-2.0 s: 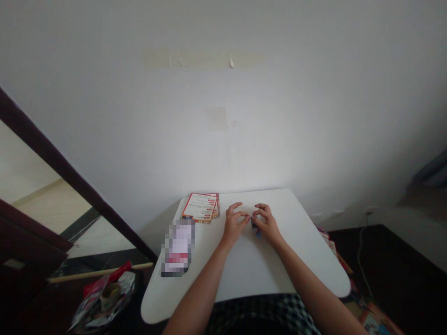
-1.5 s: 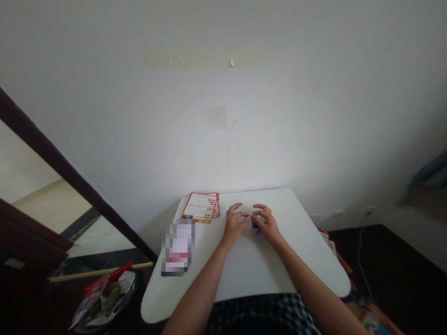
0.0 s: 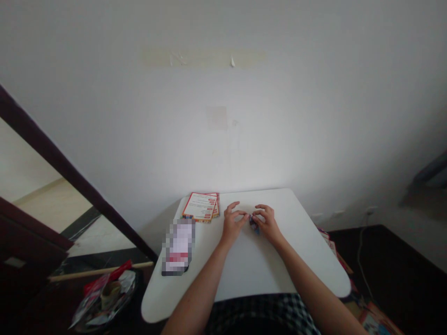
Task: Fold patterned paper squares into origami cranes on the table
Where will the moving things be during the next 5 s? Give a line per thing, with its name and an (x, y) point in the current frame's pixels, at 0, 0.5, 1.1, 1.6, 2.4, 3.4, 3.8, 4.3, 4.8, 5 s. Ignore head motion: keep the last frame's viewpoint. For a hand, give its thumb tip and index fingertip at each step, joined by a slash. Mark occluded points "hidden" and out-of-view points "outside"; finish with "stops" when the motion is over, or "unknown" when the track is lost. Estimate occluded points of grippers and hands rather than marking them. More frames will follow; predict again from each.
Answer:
left hand: (247, 215)/(247, 215) (248, 217)/(248, 217) (241, 211)/(241, 212) (240, 211)/(241, 207) (248, 221)/(248, 221) stops
right hand: (253, 216)/(252, 216) (253, 217)/(253, 217) (252, 220)/(253, 220) (256, 218)/(256, 220) (255, 222)/(256, 224) (255, 225)/(255, 227) (256, 220)/(256, 222) stops

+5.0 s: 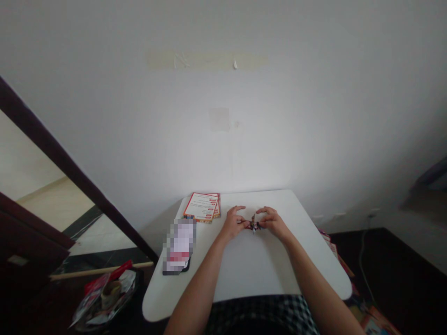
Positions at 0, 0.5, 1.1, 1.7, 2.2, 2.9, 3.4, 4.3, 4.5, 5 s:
patterned origami crane: (254, 224) (253, 225) (253, 223) (253, 221) (256, 218) (256, 217) (267, 205) (282, 203) stops
left hand: (249, 223)/(248, 225) (248, 224)/(247, 225) (248, 222)/(247, 224) (247, 219)/(247, 221) (246, 220)/(245, 212) (244, 221)/(246, 215) (245, 222)/(247, 213) (246, 222)/(248, 216) (246, 222)/(248, 216) (244, 219)/(244, 215)
right hand: (259, 224)/(259, 225) (259, 224)/(259, 226) (259, 222)/(258, 223) (258, 220)/(258, 222) (265, 215)/(264, 219) (263, 221)/(261, 217) (271, 211)/(269, 209) (284, 206)/(283, 205) (284, 204)/(282, 203) (259, 217)/(254, 211)

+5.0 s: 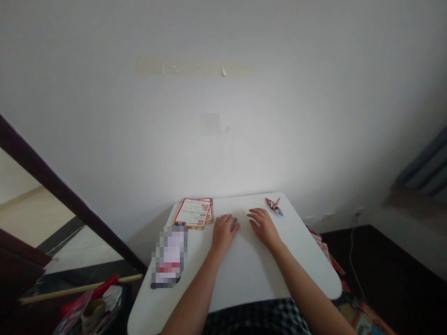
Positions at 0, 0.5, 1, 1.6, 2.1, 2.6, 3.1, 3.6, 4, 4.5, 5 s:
red-bordered patterned paper square: (193, 213) (193, 213) (192, 213) (198, 214) (209, 216) (225, 213) (232, 218) (240, 222) stops
left hand: (237, 224)/(237, 220) (234, 224)/(235, 219) (213, 217)/(207, 208) (210, 218)/(209, 218) (219, 216)/(220, 216) (238, 222)/(239, 218) (236, 226)/(238, 220) (240, 229)/(242, 223) (239, 227)/(242, 222) (241, 229)/(242, 216) unknown
right hand: (251, 221)/(246, 216) (248, 227)/(243, 221) (248, 226)/(243, 221) (248, 226)/(243, 221) (248, 226)/(244, 222) (248, 224)/(244, 219) (247, 227)/(244, 224) (257, 224)/(249, 218) (249, 226)/(244, 219) (246, 229)/(242, 217) (252, 226)/(249, 212)

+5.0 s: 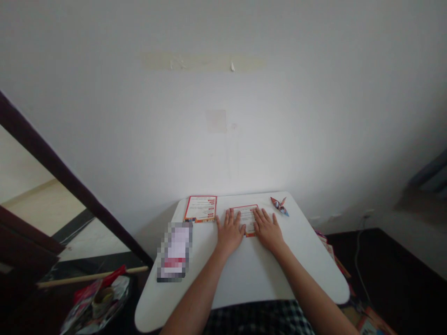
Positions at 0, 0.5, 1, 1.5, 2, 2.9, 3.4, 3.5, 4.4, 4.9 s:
right hand: (256, 224)/(254, 211) (254, 224)/(249, 213) (253, 226)/(253, 211) (254, 225)/(255, 210) (256, 227)/(250, 218) (252, 237)/(250, 223) (252, 229)/(250, 223) (252, 227)/(251, 222) (261, 219)/(260, 210) (256, 219)/(256, 218)

